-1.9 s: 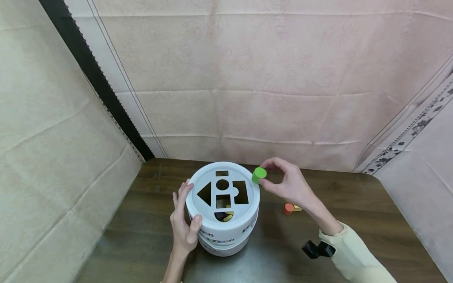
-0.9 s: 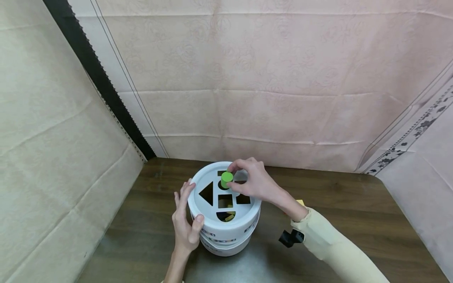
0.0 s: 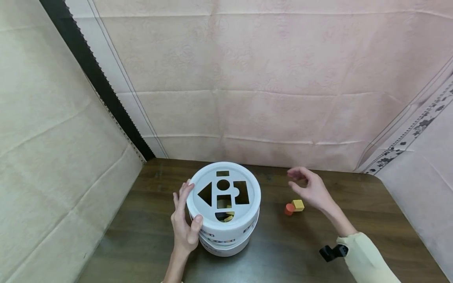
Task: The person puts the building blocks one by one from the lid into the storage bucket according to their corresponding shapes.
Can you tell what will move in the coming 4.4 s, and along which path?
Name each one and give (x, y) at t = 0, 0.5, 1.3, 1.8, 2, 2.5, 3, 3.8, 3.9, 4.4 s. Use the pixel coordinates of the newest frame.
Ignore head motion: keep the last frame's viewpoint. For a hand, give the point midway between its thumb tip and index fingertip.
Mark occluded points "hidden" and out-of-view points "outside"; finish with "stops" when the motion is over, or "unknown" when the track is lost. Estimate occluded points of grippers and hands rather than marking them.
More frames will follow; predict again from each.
yellow cube block: (298, 205) (298, 205) (298, 205) (298, 205) (299, 205) (301, 202) (297, 196) (280, 186) (276, 185) (251, 190)
right hand: (287, 178) (300, 198) (299, 204) (299, 204) (300, 205) (302, 203) (299, 196) (283, 187) (280, 186) (254, 191)

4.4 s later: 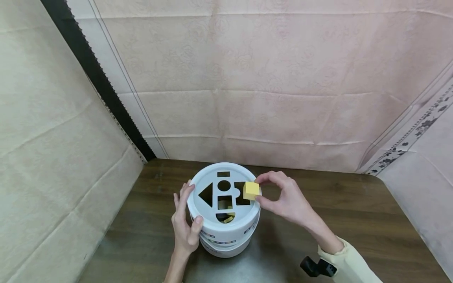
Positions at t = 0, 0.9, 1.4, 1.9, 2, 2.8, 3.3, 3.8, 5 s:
yellow cube block: (251, 191) (225, 200) (224, 200) hidden hidden hidden hidden hidden hidden
right hand: (254, 192) (228, 201) (227, 201) (230, 198) (238, 192) (292, 201) (292, 206) (291, 208) (288, 205)

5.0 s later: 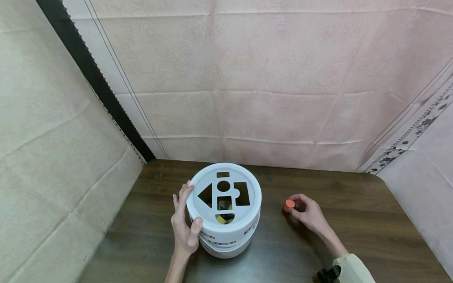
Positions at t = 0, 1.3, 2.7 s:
orange cylinder block: (289, 205) (267, 183) (222, 185)
right hand: (288, 205) (267, 184) (225, 180)

